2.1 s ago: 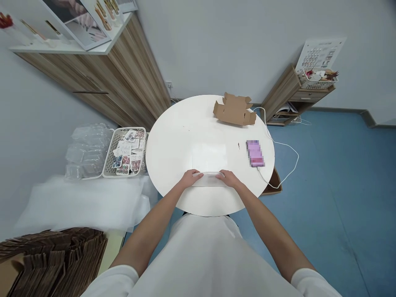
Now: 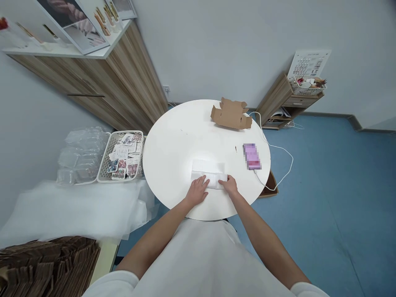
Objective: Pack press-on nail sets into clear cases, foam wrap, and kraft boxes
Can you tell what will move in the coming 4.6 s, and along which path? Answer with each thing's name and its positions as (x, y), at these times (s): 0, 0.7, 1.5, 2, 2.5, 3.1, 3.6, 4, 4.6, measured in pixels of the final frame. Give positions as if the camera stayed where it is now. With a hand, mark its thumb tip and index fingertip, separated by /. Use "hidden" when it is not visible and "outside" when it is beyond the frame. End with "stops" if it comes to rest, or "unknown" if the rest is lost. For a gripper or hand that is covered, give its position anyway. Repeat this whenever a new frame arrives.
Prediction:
white foam-wrapped case: (209, 177) (203, 177) (201, 183) (209, 181) (209, 184) (211, 187) (210, 182) (213, 180) (202, 179)
left hand: (206, 193)/(210, 182) (208, 197)/(212, 182) (197, 191)/(190, 185) (206, 195)/(209, 191) (209, 197)/(208, 189) (212, 202)/(209, 185) (209, 186)/(204, 182) (208, 184)/(205, 176) (198, 185)/(195, 180)
right hand: (220, 181)/(222, 174) (214, 178)/(211, 174) (212, 197)/(211, 184) (212, 194)/(211, 183) (213, 186)/(212, 183) (214, 201)/(208, 187) (213, 180)/(213, 179) (220, 185)/(221, 176) (208, 188)/(209, 178)

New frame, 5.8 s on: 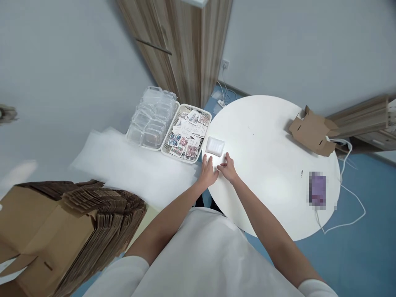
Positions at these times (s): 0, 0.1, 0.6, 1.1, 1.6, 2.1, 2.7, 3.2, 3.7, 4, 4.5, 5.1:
kraft cardboard mailer box: (43, 235) (43, 235) (43, 235) (43, 235) (43, 235) (40, 242) (33, 252) (180, 202) (259, 203) (259, 198) (262, 194) (261, 190)
left hand: (217, 171)/(212, 157) (217, 175)/(213, 163) (220, 212)/(216, 201) (180, 230)/(177, 216) (96, 245)/(93, 234) (74, 253)/(81, 238) (70, 284)/(87, 257) (152, 239)/(108, 232) (239, 205)/(237, 194) (244, 203)/(236, 188) (239, 208)/(248, 205) (244, 202)/(261, 185)
right hand: (219, 166)/(228, 152) (221, 171)/(228, 157) (235, 206)/(231, 197) (194, 216)/(189, 206) (116, 224)/(109, 211) (74, 213)/(79, 206) (49, 247)/(70, 208) (223, 208)/(220, 184) (289, 223)/(282, 213) (281, 220)/(281, 209) (283, 206)/(284, 197) (278, 192)/(273, 183)

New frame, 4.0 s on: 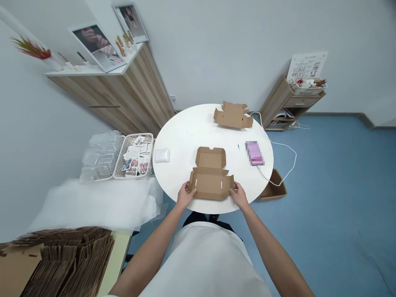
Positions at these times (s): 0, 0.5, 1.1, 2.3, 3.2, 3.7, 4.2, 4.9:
kraft cardboard mailer box: (210, 180) (208, 175) (207, 172) (201, 175) (201, 177) (203, 176) stops
left hand: (195, 189)/(188, 181) (193, 195)/(200, 190) (198, 189)/(201, 168) (187, 182)/(185, 176) (187, 185)/(188, 182) (189, 184)/(190, 180) (200, 198)/(200, 171) (203, 195)/(200, 171)
right hand: (231, 189)/(232, 181) (228, 176)/(228, 170) (222, 168)/(217, 164) (211, 193)/(208, 173) (209, 201)/(206, 174) (210, 199)/(208, 175) (212, 196)/(209, 173) (226, 186)/(224, 175)

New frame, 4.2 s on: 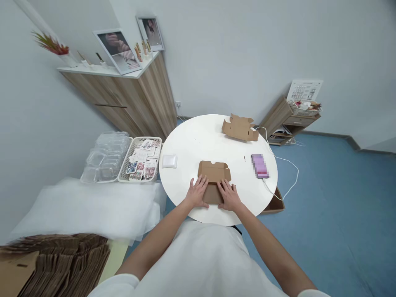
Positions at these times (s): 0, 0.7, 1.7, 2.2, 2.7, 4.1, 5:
white foam-wrapped case: (170, 161) (170, 161) (170, 161) (170, 161) (170, 161) (209, 178) (222, 186)
kraft cardboard mailer box: (213, 184) (213, 184) (216, 183) (222, 174) stops
left hand: (208, 209)/(209, 181) (211, 206)/(209, 180) (203, 199)/(203, 191) (212, 187)/(211, 181) (194, 182)/(190, 177) (203, 182)/(202, 179) (216, 191)/(217, 187)
right hand: (219, 207)/(217, 183) (234, 198)/(231, 187) (231, 194)/(231, 193) (235, 183)/(236, 179) (230, 178)/(237, 168) (216, 184)/(217, 180) (230, 193)/(227, 186)

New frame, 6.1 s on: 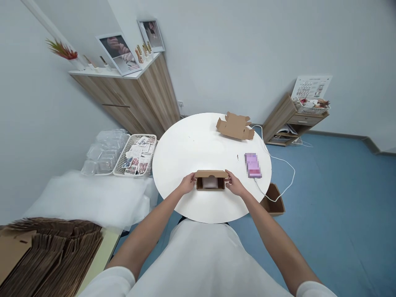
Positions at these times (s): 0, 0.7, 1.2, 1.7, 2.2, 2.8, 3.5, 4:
kraft cardboard mailer box: (210, 179) (211, 183) (212, 182) (211, 177) (210, 174) (210, 174) (212, 175) (216, 188)
left hand: (193, 184)/(199, 175) (200, 186)/(194, 181) (202, 188)/(201, 179) (200, 178)/(199, 169) (198, 175)/(199, 168) (200, 175)/(200, 168) (199, 180)/(198, 172) (206, 195)/(201, 189)
right hand: (228, 186)/(224, 171) (224, 190)/(227, 184) (224, 190)/(225, 183) (225, 172)/(226, 181) (223, 167)/(224, 174) (223, 170)/(222, 171) (224, 182)/(224, 173) (230, 196)/(234, 191)

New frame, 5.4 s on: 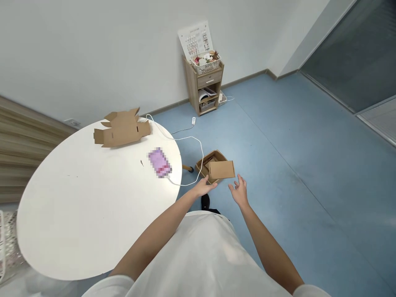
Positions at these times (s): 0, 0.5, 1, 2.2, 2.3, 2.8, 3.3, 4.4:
blue press-on nail set card: outside outside outside outside outside outside outside (58, 254)
right hand: (230, 185)/(238, 175) (196, 197)/(196, 190) (100, 272)/(102, 259) outside outside outside outside (51, 249)/(60, 238)

